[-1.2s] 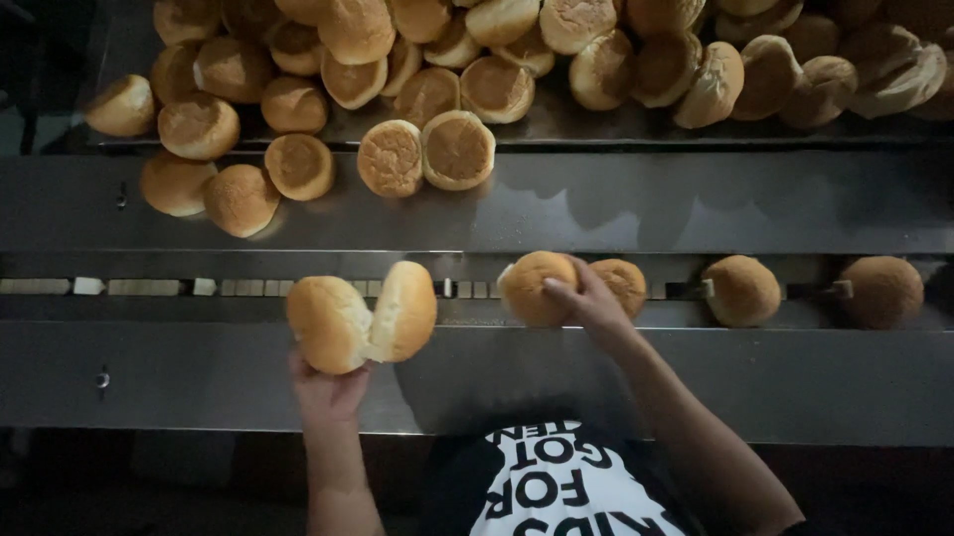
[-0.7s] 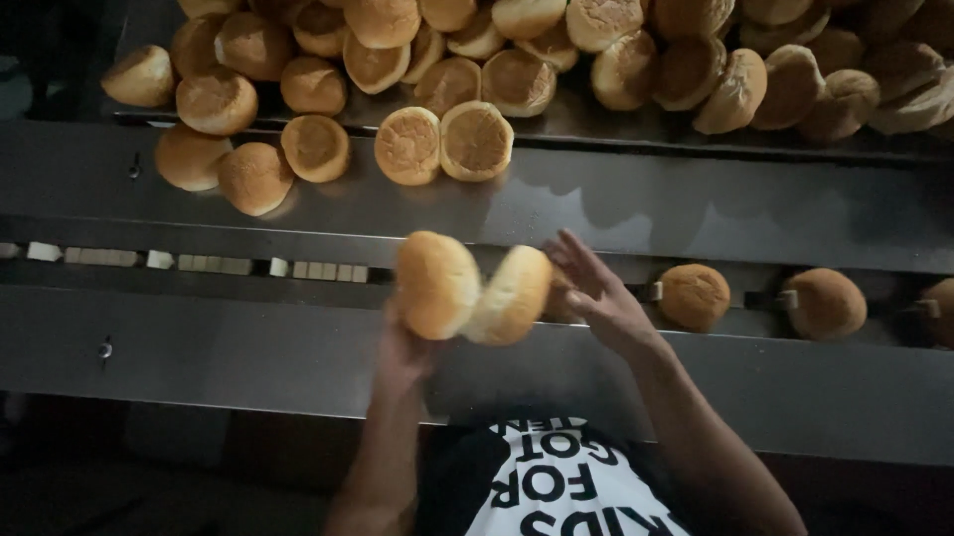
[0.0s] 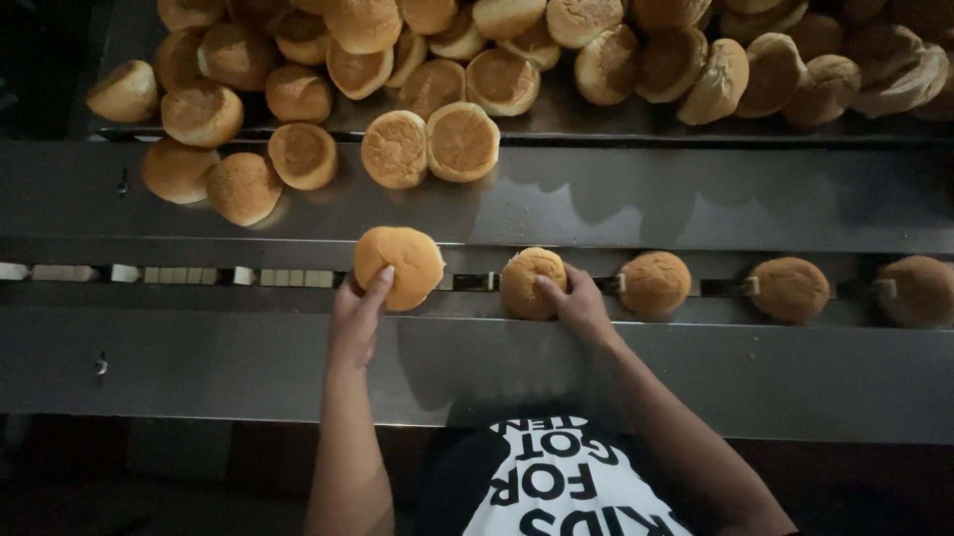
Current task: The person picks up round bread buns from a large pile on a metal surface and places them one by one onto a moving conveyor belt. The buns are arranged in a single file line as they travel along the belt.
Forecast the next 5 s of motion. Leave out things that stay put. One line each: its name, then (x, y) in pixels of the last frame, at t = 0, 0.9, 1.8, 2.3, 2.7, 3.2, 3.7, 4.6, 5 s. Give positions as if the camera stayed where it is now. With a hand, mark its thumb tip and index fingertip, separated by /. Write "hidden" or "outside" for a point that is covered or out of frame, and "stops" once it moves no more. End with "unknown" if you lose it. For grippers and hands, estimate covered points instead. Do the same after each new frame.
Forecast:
round golden bun: (398, 266) (745, 229) (745, 229) (745, 229) (745, 229) (745, 229) (745, 229) hidden hidden
round golden bun: (532, 283) (796, 241) (796, 241) (796, 241) (796, 241) hidden hidden hidden hidden
round golden bun: (395, 149) (395, 149) (417, 271) (811, 186) stops
round golden bun: (462, 143) (449, 142) (514, 282) (585, 279) (585, 279) (585, 279) (585, 279) hidden hidden
round golden bun: (432, 86) (432, 86) (432, 86) (432, 86) (435, 87) (386, 246) (417, 278) (721, 257) (721, 257)
round golden bun: (502, 82) (502, 82) (502, 82) (502, 82) (489, 80) (510, 243) (531, 285) (843, 260) (843, 260)
round golden bun: (607, 65) (607, 65) (607, 65) (607, 65) (607, 65) (607, 65) (607, 65) (607, 65) (591, 104)
round golden bun: (362, 21) (362, 21) (362, 21) (362, 21) (362, 21) (362, 21) (362, 21) (362, 21) (352, 39)
bun with cracked base: (583, 16) (583, 16) (583, 16) (583, 16) (583, 16) (583, 16) (583, 16) (583, 16) (553, 63)
pale-sided bun: (508, 13) (508, 13) (508, 13) (508, 13) (508, 13) (508, 13) (508, 13) (508, 13) (494, 46)
round golden bun: (359, 70) (359, 70) (359, 70) (359, 70) (359, 70) (359, 70) (359, 70) (348, 86) (343, 93)
left hand: (394, 267)/(380, 260) (440, 228)/(420, 189) (394, 277)/(385, 272) (440, 163)/(424, 120) (443, 132)/(431, 84) (363, 237)/(360, 242) (394, 274)/(381, 274) (441, 27)/outside (441, 66)/(430, 10)
right hand: (530, 279)/(548, 268) (464, 190)/(459, 135) (534, 279)/(542, 277) (551, 187)/(552, 145) (510, 128)/(503, 74) (526, 231)/(524, 245) (551, 269)/(566, 269) outside (532, 26)/(539, 6)

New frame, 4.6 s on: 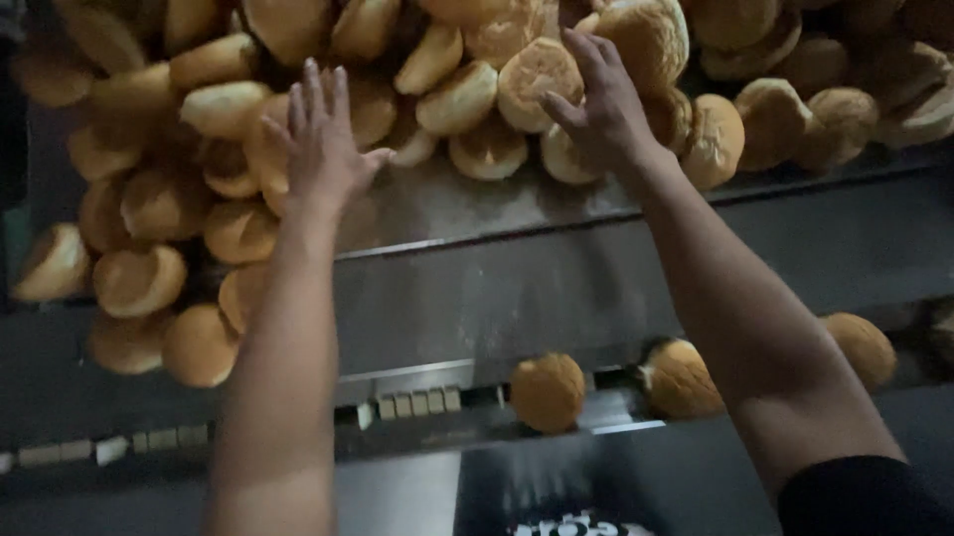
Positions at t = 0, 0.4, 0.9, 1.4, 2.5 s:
round golden bun: (569, 153) (577, 208) (604, 308) (643, 395) (850, 419)
round golden bun: (273, 137) (291, 174) (368, 283) stops
bun with cracked base: (540, 83) (527, 165) (584, 256) (660, 309) (660, 309)
pale-sided bun: (456, 98) (456, 156) (496, 256) (496, 256) (687, 359)
round golden bun: (487, 149) (487, 149) (487, 149) (485, 292) (531, 429)
pale-sided bun: (428, 58) (428, 58) (428, 58) (428, 58) (518, 321)
round golden bun: (293, 225) (291, 232) (302, 335) (297, 343) (297, 343)
left hand: (390, 155)/(340, 72) (398, 185)/(377, 125) (463, 349)/(444, 289) (500, 319)/(496, 287) (522, 380)/(505, 336)
right hand: (544, 99)/(566, 33) (496, 135)/(502, 105) (590, 348)/(601, 266) (636, 362)/(626, 372) (672, 386)/(698, 328)

